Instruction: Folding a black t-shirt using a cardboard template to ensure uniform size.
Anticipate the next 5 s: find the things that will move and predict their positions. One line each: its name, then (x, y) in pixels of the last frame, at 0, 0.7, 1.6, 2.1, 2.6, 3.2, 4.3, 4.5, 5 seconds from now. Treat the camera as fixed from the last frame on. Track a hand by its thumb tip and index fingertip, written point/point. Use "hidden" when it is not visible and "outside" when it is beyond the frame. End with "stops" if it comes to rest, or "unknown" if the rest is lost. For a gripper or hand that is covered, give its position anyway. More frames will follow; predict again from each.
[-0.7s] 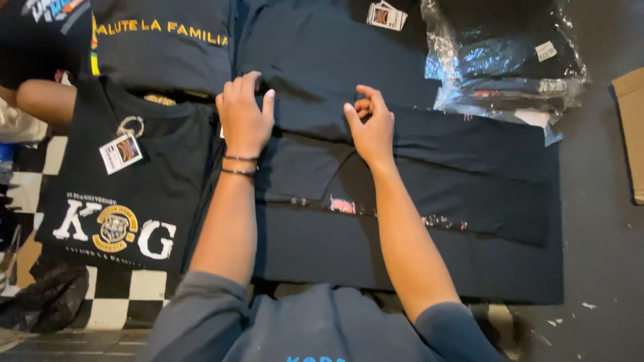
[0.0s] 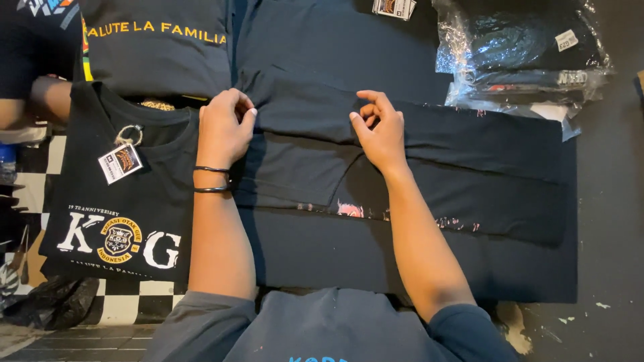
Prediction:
left hand: (252, 112)/(251, 109) (255, 119)/(250, 114) (250, 114)/(244, 114) (246, 124)/(241, 101) (246, 127)/(242, 95) (241, 141)/(243, 111) (257, 115)/(258, 96) (302, 127)/(296, 95) (303, 133)/(304, 99)
right hand: (354, 117)/(358, 96) (351, 132)/(364, 111) (358, 141)/(357, 137) (358, 145)/(355, 139) (353, 154)/(354, 147) (360, 164)/(357, 157) (346, 152)/(354, 139) (311, 149)/(321, 111) (312, 154)/(321, 118)

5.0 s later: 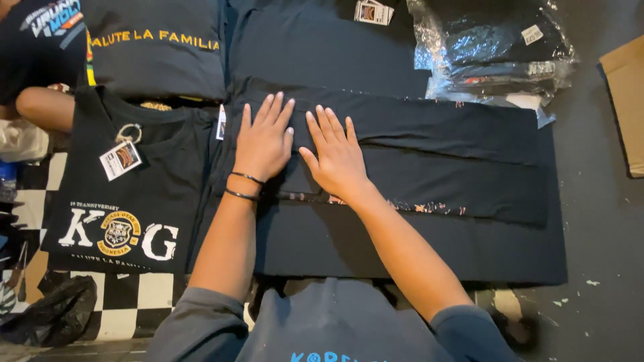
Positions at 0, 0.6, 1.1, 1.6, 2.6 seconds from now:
left hand: (293, 130)/(293, 100) (313, 133)/(318, 106) (317, 134)/(311, 104) (298, 129)/(299, 102) (283, 128)/(282, 103)
right hand: (302, 150)/(309, 116) (330, 149)/(336, 116) (330, 151)/(333, 118) (330, 151)/(327, 122) (318, 163)/(319, 129)

